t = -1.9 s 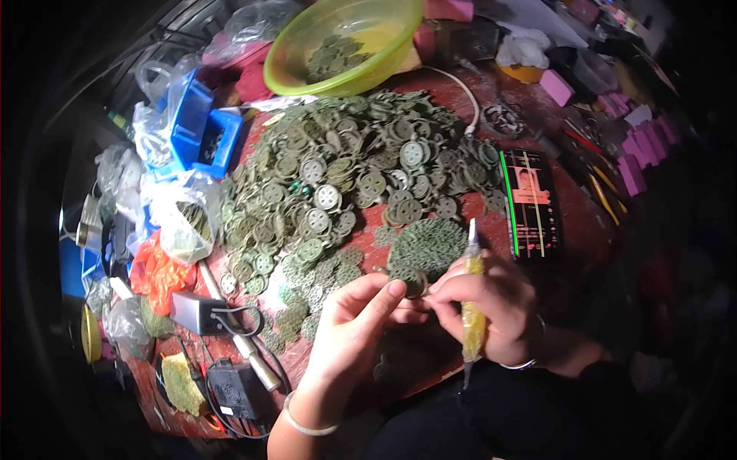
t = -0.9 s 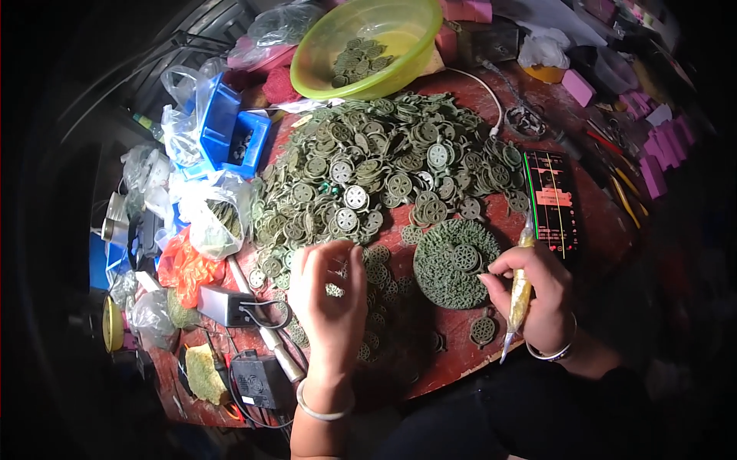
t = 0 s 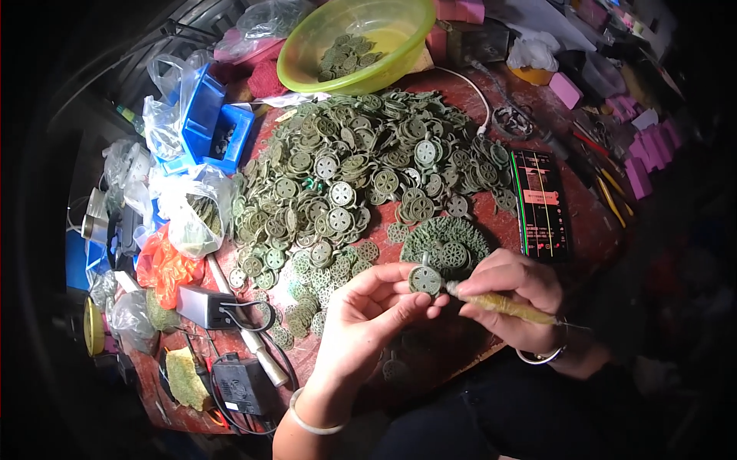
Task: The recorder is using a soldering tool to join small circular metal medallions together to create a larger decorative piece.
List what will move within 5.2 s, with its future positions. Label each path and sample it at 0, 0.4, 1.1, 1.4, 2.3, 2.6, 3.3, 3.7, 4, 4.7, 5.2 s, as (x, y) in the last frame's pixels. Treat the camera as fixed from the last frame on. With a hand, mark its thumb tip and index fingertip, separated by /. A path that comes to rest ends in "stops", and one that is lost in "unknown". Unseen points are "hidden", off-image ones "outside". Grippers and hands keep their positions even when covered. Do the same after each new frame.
yellow-wrapped double-ended pick tool: (507, 307) (524, 293) (407, 312) (421, 316) (483, 282) (483, 284) (467, 298) (475, 291) (476, 287) (475, 300) (479, 295)
round green medallion with stem: (426, 281) (434, 282) (337, 239) (348, 240) (394, 269) (391, 275) (413, 275) (411, 272) (417, 271) (422, 268) (414, 271)
left hand: (416, 296)/(416, 269) (426, 300)/(425, 277) (345, 257)/(313, 218) (353, 265)/(330, 219) (409, 281)/(392, 237) (408, 281)/(393, 244) (404, 281)/(417, 251) (402, 278)/(413, 248) (410, 281)/(417, 250) (413, 287)/(414, 233) (403, 273)/(414, 243)
right hand: (466, 307)/(472, 281) (472, 293)/(479, 270) (420, 332)/(406, 317) (423, 319)/(409, 306) (446, 272)/(449, 249) (440, 279)/(447, 257) (449, 312)/(442, 311) (442, 283)/(451, 269) (440, 282)/(451, 262) (451, 291)/(447, 281) (443, 285)/(454, 271)

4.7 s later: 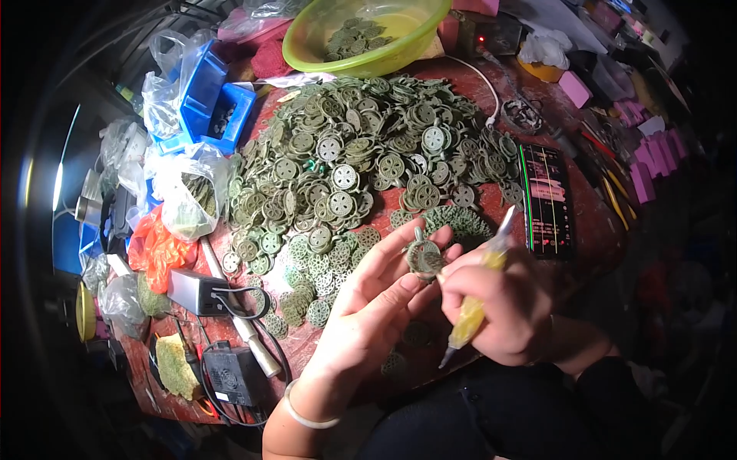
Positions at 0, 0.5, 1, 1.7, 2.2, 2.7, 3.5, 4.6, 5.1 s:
yellow-wrapped double-ended pick tool: (479, 293) (482, 288) (484, 281) (471, 287) (492, 273) (491, 275) (504, 280) (498, 314) (497, 310)
round green medallion with stem: (424, 258) (416, 261) (421, 259) (423, 265) (429, 264) (433, 267) (429, 278) (425, 275) (427, 272)
thin green lattice disc: (425, 259) (417, 262) (421, 262) (423, 267) (430, 267) (433, 270) (429, 278) (425, 275) (427, 272)
left hand: (415, 277)/(416, 222) (405, 263)/(416, 232) (415, 275)/(413, 236) (417, 281)/(413, 242) (419, 276)/(429, 248) (416, 275)/(432, 256) (426, 287)/(431, 265) (428, 287)/(430, 258) (426, 281)/(434, 254)
right hand: (454, 283)/(451, 272) (445, 276)/(458, 262) (443, 266)/(463, 257) (448, 278)/(448, 270) (447, 274)/(466, 250) (450, 261)/(469, 250) (468, 269)/(462, 240) (447, 320)/(451, 278) (448, 315)/(452, 275)

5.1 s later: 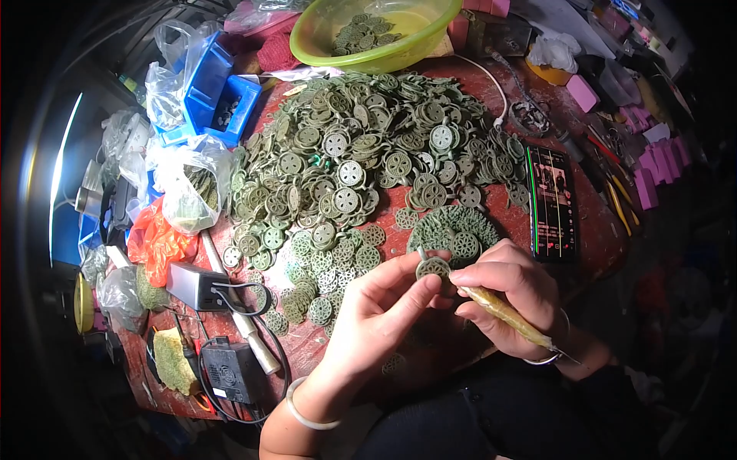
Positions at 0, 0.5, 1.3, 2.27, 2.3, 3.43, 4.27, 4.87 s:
yellow-wrapped double-ended pick tool: (504, 314) (515, 306) (585, 224) (576, 307) (573, 309) (541, 318) stops
soldering iron: (575, 149) (575, 149) (575, 149) (544, 286) (542, 289) (503, 294) stops
round green medallion with stem: (433, 273) (435, 274) (418, 279) (423, 271) (422, 272) (425, 269) stops
thin green lattice disc: (433, 273) (435, 274) (418, 279) (423, 271) (422, 272) (425, 269) stops
left hand: (432, 282)/(440, 255) (419, 270)/(444, 258) (407, 283)/(416, 264) (412, 276)/(415, 263) (412, 276)/(416, 264) (418, 278)/(419, 260) unknown
right hand: (455, 317)/(460, 277) (462, 305)/(466, 274) (553, 181)/(554, 170) (540, 297)/(561, 276) (539, 298)/(559, 279) (504, 310)/(521, 288) stops

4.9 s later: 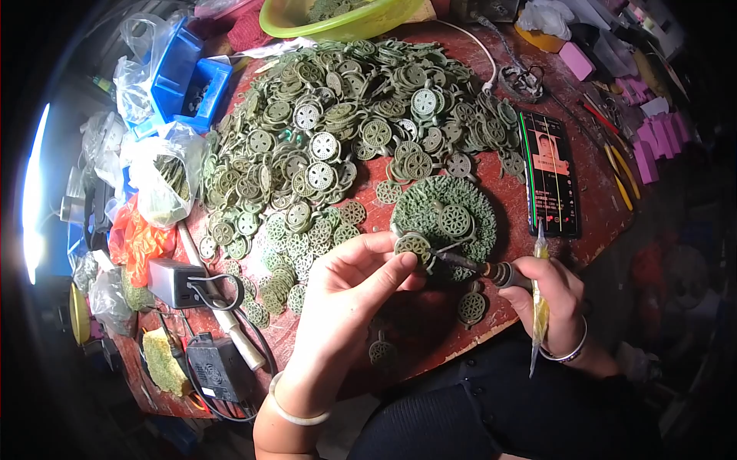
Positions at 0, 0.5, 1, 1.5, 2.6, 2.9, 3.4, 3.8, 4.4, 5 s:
yellow-wrapped double-ended pick tool: (539, 299) (539, 299) (555, 297) (559, 297) (537, 298) (530, 298) (531, 298) (532, 297) (526, 254) (521, 254)
soldering iron: (495, 273) (494, 272) (514, 275) (521, 272) (494, 267) (485, 265) (485, 265) (490, 265) (474, 197) (471, 198)
right hand: (498, 290)/(517, 267) (496, 290)/(517, 267) (516, 291)/(535, 268) (515, 291)/(536, 268) unknown

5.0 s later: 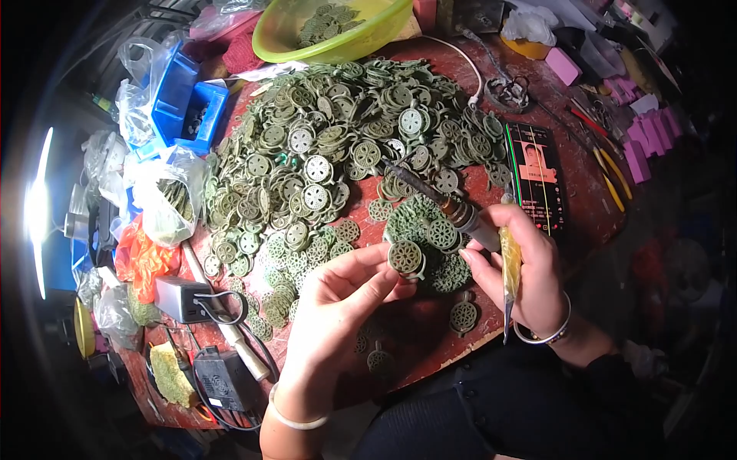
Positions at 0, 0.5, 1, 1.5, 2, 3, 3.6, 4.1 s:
yellow-wrapped double-ended pick tool: (510, 262) (511, 261) (538, 264) (534, 307) (556, 286) (553, 297) (542, 309) (539, 310)
soldering iron: (458, 212) (458, 210) (492, 213) (489, 262) (519, 245) (518, 254) (502, 285) (496, 288)
round green medallion with lattice face: (443, 235) (443, 235) (461, 237) (443, 269) (422, 280) (411, 275) stops
left hand: (391, 274)/(396, 249) (398, 276)/(398, 249) (401, 268)/(397, 255) (386, 261)/(386, 263) (412, 284)/(410, 280) (402, 279)/(398, 273) stops
right hand: (470, 253)/(482, 222) (469, 249)/(481, 220) (490, 248)/(504, 223) (479, 287)/(498, 252) (509, 273)/(528, 250) (521, 274)/(538, 258) (504, 300)/(519, 282) (500, 303)/(516, 282)

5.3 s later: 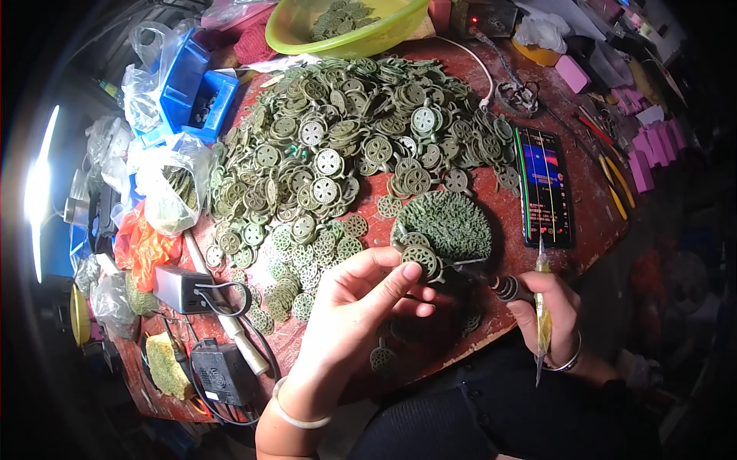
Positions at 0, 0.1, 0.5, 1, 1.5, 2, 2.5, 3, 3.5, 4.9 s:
yellow-wrapped double-ended pick tool: (542, 310) (541, 311) (543, 311) (543, 307) (539, 310) (538, 310) (538, 310) (549, 294) (556, 300) (531, 308)
soldering iron: (503, 286) (501, 287) (503, 287) (503, 279) (496, 285) (494, 284) (496, 283) (515, 253) (521, 256) (486, 283)
round green medallion with lattice face: (420, 263) (421, 264) (419, 265) (416, 264) (414, 261) (413, 261) (415, 262) (416, 263) (424, 270) (428, 277)
left hand: (407, 265)/(411, 266) (408, 268)/(410, 266) (409, 273)/(408, 269) (412, 278)/(406, 265) (408, 274)/(400, 258) (408, 274)/(398, 258) unknown
right hand: (504, 302)/(519, 283) (503, 302)/(519, 283) (504, 302)/(520, 283) (503, 296)/(519, 277) (499, 302)/(515, 283) (497, 301)/(514, 282) (500, 300)/(516, 280) (522, 272)/(538, 254) (522, 275)/(538, 258) (492, 299)/(508, 280)

